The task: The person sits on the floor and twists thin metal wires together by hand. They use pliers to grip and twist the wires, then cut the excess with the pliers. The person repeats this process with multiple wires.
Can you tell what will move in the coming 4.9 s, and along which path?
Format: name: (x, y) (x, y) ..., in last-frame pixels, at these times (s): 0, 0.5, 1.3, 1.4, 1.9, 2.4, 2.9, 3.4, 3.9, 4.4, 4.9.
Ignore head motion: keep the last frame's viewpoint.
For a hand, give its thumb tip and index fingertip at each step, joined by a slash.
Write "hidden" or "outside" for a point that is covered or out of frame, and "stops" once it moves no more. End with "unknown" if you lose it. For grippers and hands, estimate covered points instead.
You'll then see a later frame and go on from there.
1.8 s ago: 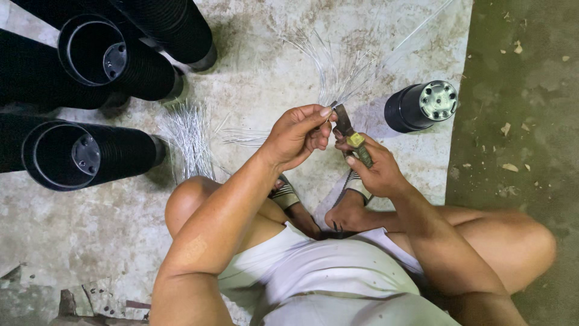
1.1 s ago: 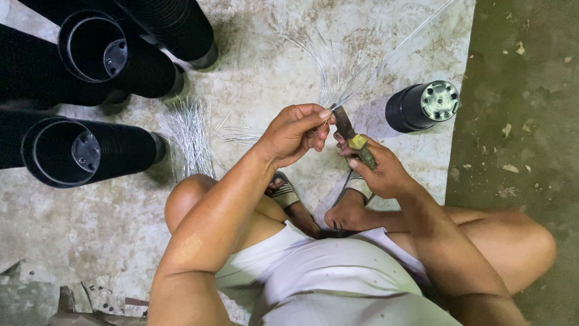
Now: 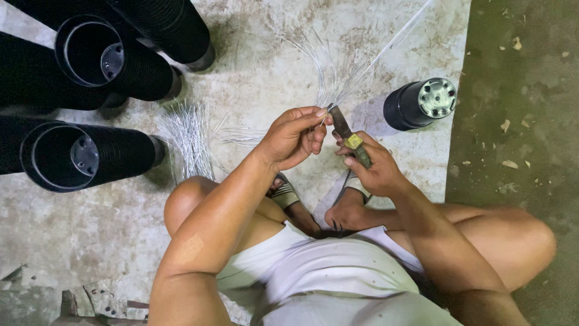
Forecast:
thin twisted wire strands: (374, 62) (360, 61) (350, 61) (349, 61) (350, 66) (345, 67) (353, 65) (358, 64) (348, 63) (349, 61) (343, 61)
left hand: (319, 112)/(327, 122) (321, 114)/(320, 104) (321, 112)/(328, 117) (321, 112)/(329, 118) (323, 113)/(331, 121) (326, 119)/(325, 123) (323, 115)/(329, 122) (324, 118)/(332, 126) (323, 118)/(327, 121) stops
right hand: (348, 159)/(340, 152) (346, 153)/(341, 145) (349, 156)/(343, 148) (350, 158)/(342, 148) (355, 156)/(346, 144) (354, 152)/(345, 138) (355, 157)/(344, 147) (357, 156)/(349, 142) (356, 150)/(353, 143) (355, 154)/(345, 138) (356, 149)/(356, 143)

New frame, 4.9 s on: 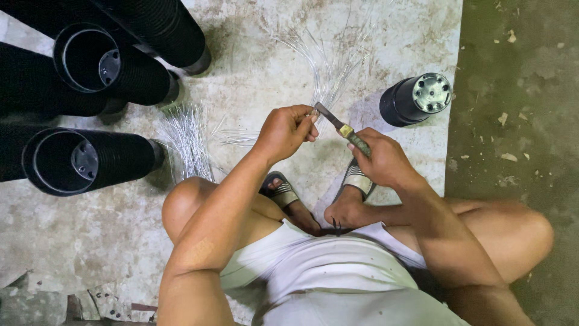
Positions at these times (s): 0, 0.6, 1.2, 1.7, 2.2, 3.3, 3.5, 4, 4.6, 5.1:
pliers with yellow and pink handles: (345, 129) (414, 82) (432, 83) (439, 91) stops
thin twisted wire strands: (335, 62) (338, 70) (345, 72) (338, 127) (338, 125) (296, 123) (302, 122) hidden hidden hidden
left hand: (315, 118)/(319, 118) (317, 116)/(325, 106) (328, 122)/(330, 116) (335, 136)/(332, 135) (337, 134)/(334, 123) (271, 81)/(276, 80) (279, 80)/(282, 75) (341, 124)/(308, 88) (309, 109)/(290, 78) (295, 104)/(283, 83)
right hand: (351, 148)/(351, 142) (406, 103)/(416, 102) (415, 101)/(435, 86) (341, 124)/(336, 123) (343, 128)/(339, 126) (326, 159)/(324, 158) (327, 160)/(320, 152) (314, 155)/(314, 151) (277, 180)/(274, 170) (311, 139)/(307, 128)

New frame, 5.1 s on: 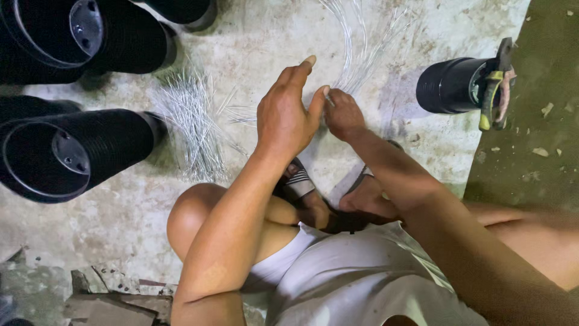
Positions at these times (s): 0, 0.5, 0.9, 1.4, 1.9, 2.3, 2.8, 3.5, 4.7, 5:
thin twisted wire strands: hidden hidden hidden (349, 117) (345, 113) (360, 104) (348, 112) (326, 125) (325, 102) (330, 98)
small bundle of straight twisted wires: (373, 56) (391, 53) (406, 58) stops
left hand: (324, 90)/(311, 57) (323, 93)/(312, 61) (328, 100)/(319, 70) (343, 120)/(331, 132) (253, 63)/(259, 56) (232, 56)/(233, 38) (309, 60)/(318, 38) (309, 59)/(319, 40) (320, 66)/(338, 60) (327, 67)/(346, 63)
right hand: (327, 111)/(324, 98) (361, 124)/(362, 102) (339, 120)/(339, 117) (360, 119)/(359, 116) (405, 121)/(404, 115) (453, 107)/(464, 97) (370, 146)/(367, 131) (346, 155)/(336, 146) (326, 100)/(324, 97) (334, 100)/(330, 100)

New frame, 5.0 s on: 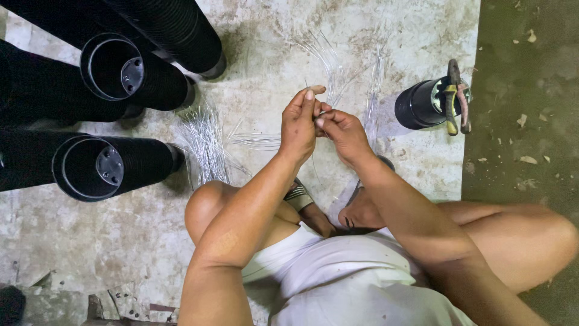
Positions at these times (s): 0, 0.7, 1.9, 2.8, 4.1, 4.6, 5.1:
thin twisted wire strands: (317, 118) (322, 127) (331, 127) (328, 130) (319, 126) (311, 127) (314, 133)
left hand: (310, 93)/(324, 91) (319, 97)/(333, 96) (323, 106)/(328, 97) (326, 105)/(332, 97) (315, 98)/(323, 93) (302, 96)/(311, 92) (273, 85)/(281, 81)
right hand: (320, 121)/(317, 121) (329, 126)/(325, 126) (333, 126)/(337, 126) (333, 133)/(335, 131) (320, 133)/(322, 123) (314, 131)/(313, 133) (334, 151)/(334, 147)

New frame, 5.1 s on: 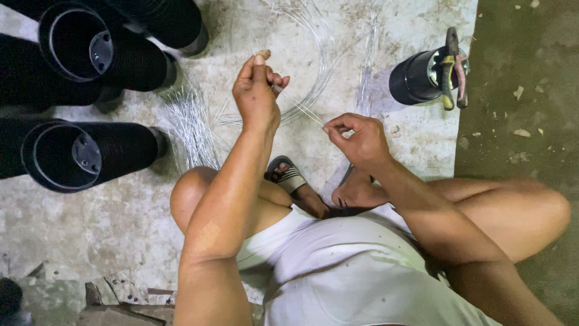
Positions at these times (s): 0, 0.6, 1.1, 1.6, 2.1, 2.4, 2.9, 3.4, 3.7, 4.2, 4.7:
thin twisted wire strands: (306, 111) (335, 117) (356, 118) (361, 121) (358, 121) (354, 117) (360, 125) (360, 135) (360, 134) (362, 134) (360, 141)
left hand: (260, 59)/(269, 55) (250, 62)/(261, 55) (264, 66)/(274, 59) (265, 65)/(275, 61) (269, 66)/(277, 61) (264, 63)/(272, 56) (361, 125)/(362, 113) (360, 135)/(359, 135) (359, 131)/(360, 131) (361, 132)/(359, 132) (364, 140)/(357, 142)
right hand: (328, 130)/(328, 126) (385, 137)/(391, 133) (412, 146)/(423, 144) (419, 151)/(432, 148) (418, 149)/(425, 144) (408, 138)/(409, 137) (381, 132)/(379, 134) (362, 141)/(359, 142) (366, 140)/(359, 139) (365, 139)/(363, 141) (360, 144)/(358, 144)

